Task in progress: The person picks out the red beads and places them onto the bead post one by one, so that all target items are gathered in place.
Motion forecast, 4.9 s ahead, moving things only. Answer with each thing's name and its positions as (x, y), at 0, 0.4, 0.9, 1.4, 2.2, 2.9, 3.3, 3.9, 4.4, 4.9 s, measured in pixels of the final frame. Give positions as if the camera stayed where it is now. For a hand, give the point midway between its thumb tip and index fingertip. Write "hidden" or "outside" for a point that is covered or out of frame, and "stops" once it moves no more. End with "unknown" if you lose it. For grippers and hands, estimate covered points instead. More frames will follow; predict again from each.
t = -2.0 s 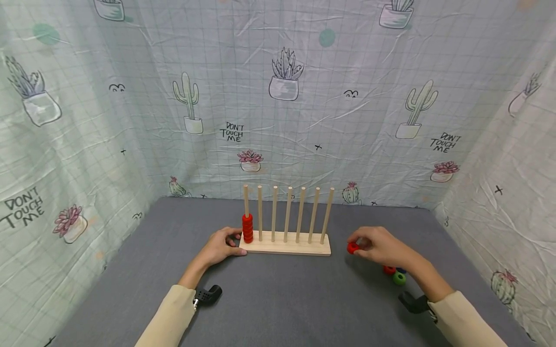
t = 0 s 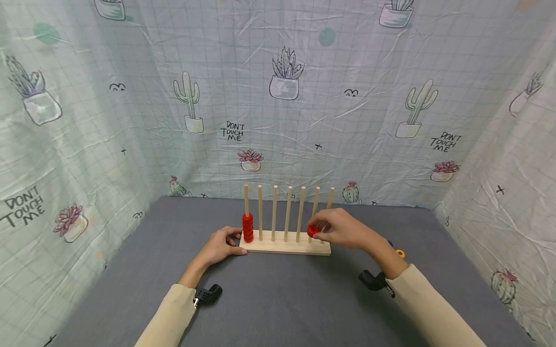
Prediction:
red wooden bead: (313, 230) (308, 229) (301, 226) (292, 223) (279, 213) (269, 204) (263, 199) (254, 191) (250, 185) (248, 182)
right hand: (309, 234) (303, 232) (297, 230) (288, 227) (275, 217) (264, 208) (259, 202) (249, 193) (246, 187) (243, 184)

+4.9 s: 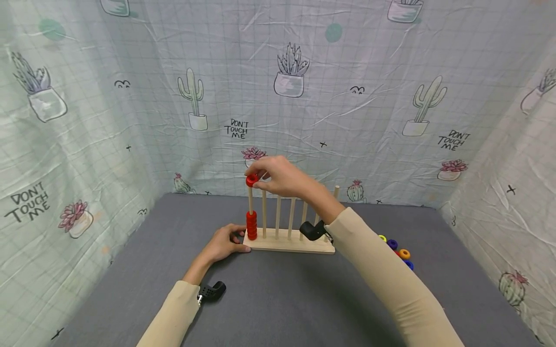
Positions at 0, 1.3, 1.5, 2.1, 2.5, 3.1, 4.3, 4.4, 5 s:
red wooden bead: (252, 180) (250, 180) (250, 180) (250, 181) (251, 182) (250, 183) (251, 209) stops
right hand: (247, 182) (246, 181) (246, 182) (246, 182) (246, 184) (246, 184) (259, 188) (261, 191) (275, 212)

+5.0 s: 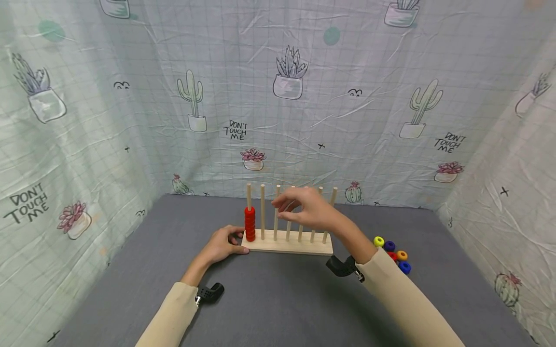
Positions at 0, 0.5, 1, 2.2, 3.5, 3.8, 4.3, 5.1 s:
right hand: (274, 213) (284, 228) (300, 240) (350, 253) (391, 255) (390, 256) (386, 259) (381, 255)

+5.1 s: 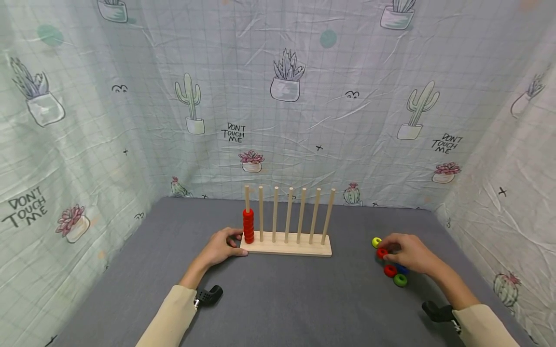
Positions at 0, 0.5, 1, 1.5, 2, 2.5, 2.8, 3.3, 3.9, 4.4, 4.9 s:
red wooden bead: (382, 254) (377, 252) (369, 253) (362, 254) (357, 254) (351, 254) (348, 253) (344, 253) (341, 252) (334, 249) (323, 246)
right hand: (379, 256) (374, 256) (366, 256) (360, 257) (355, 257) (348, 257) (345, 257) (341, 256) (337, 254) (331, 251) (320, 248)

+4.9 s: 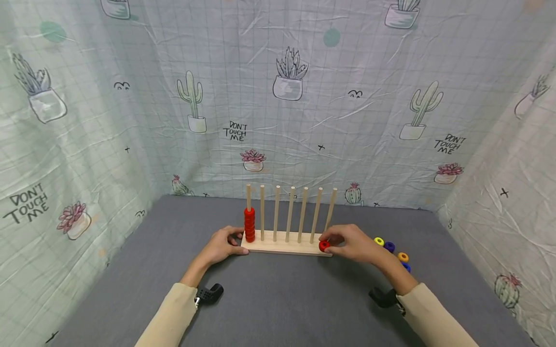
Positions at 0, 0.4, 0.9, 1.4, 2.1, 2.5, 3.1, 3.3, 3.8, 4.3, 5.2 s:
red wooden bead: (324, 246) (313, 244) (303, 236) (292, 229) (279, 212) (270, 202) (261, 189) (257, 187) (250, 182) stops
right hand: (321, 248) (310, 246) (299, 239) (289, 232) (275, 215) (267, 206) (257, 191) (254, 189) (247, 185) stops

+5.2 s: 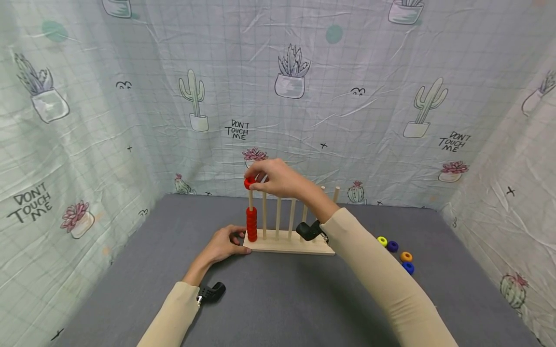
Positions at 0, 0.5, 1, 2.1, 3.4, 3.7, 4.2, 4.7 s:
red wooden bead: (249, 183) (250, 183) (250, 184) (251, 205) stops
right hand: (246, 185) (245, 185) (246, 184) (263, 194) (309, 237) (322, 243) (349, 249) (377, 253)

